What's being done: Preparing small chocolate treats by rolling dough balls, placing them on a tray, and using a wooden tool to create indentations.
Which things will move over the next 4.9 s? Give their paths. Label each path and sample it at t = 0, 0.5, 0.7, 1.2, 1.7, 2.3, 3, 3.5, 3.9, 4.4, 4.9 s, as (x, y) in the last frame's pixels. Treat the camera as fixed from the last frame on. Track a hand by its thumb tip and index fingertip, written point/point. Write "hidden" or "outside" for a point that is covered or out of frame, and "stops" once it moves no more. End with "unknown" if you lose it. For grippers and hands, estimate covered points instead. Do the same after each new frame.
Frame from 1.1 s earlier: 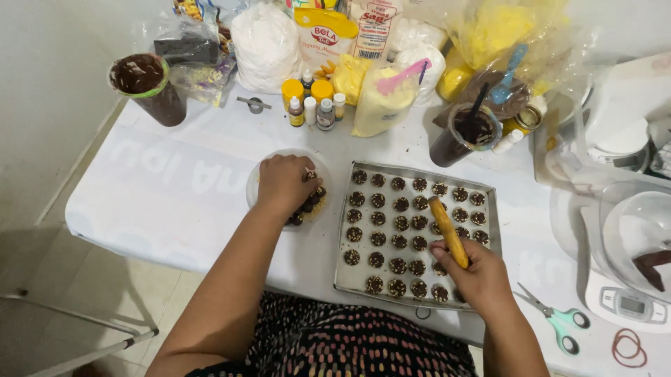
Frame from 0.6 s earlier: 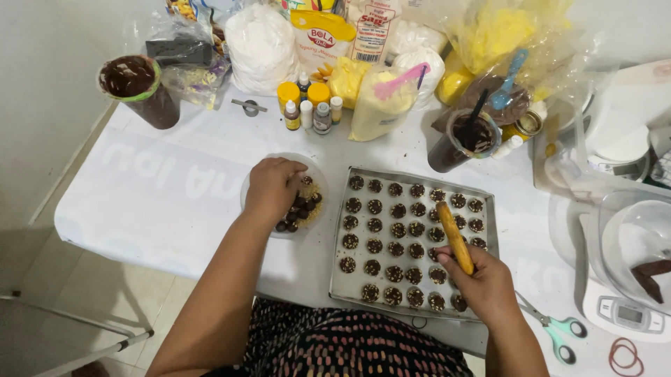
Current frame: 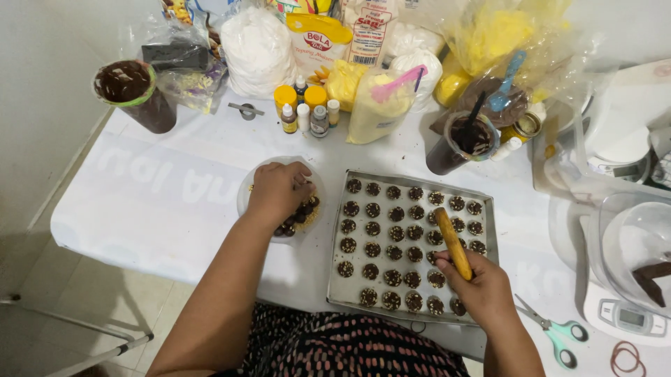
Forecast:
wooden stick tool: (453, 244) (452, 243) (451, 242) (446, 239) (326, 170) (258, 203) (241, 227) (255, 205) (246, 221) (243, 205) (358, 157)
nut-coated chocolate dough ball: (303, 181) (297, 182) (298, 181) (299, 179) (300, 176) hidden hidden hidden hidden hidden (276, 190)
left hand: (312, 187)/(308, 177) (305, 187)/(307, 177) (304, 185)/(307, 179) (308, 188)/(308, 180) (296, 172)/(294, 169) (226, 154)/(273, 137) (202, 161)/(247, 135) (206, 157)/(253, 133) (196, 153)/(239, 129) (234, 154)/(274, 133) (245, 150)/(279, 132)
right hand: (440, 268)/(437, 257) (439, 266)/(437, 258) (437, 266)/(434, 255) (431, 262)/(430, 251) (326, 192)/(332, 169) (268, 214)/(263, 188) (251, 246)/(237, 200) (267, 224)/(260, 179) (262, 239)/(245, 198) (256, 226)/(249, 177) (322, 158)/(324, 160)

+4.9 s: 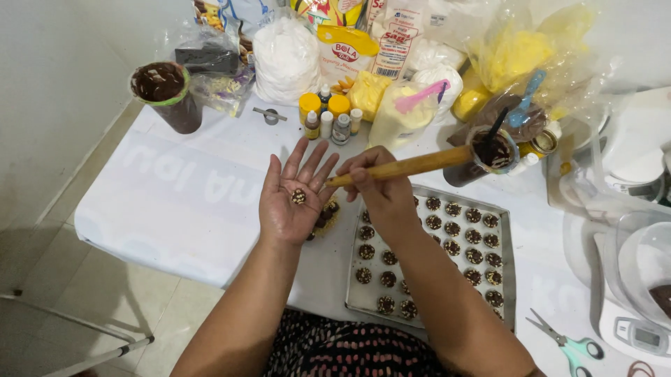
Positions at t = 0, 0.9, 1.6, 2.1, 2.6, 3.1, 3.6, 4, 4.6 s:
wooden stick tool: (401, 168) (395, 183) (426, 152) (472, 155) (523, 175) (543, 257) (562, 267) stops
nut-coated chocolate dough ball: (299, 197) (330, 195) (343, 200) (343, 200) (334, 202) (361, 214) (393, 230) (397, 234) (396, 238)
left hand: (273, 156)/(305, 140) (306, 145)/(350, 130) (317, 151)/(362, 134) (300, 148)/(358, 125) (290, 152)/(344, 124) (322, 166)/(378, 143) (359, 172)/(417, 152) (363, 175)/(424, 157) (368, 177)/(425, 164)
right hand: (354, 167)/(354, 169) (344, 194)/(365, 181) (358, 186)/(384, 170) (409, 174)/(418, 159) (513, 203)/(517, 188) (523, 245)/(531, 226) (399, 244)/(412, 224) (413, 247)/(418, 226) (410, 254)/(399, 239)

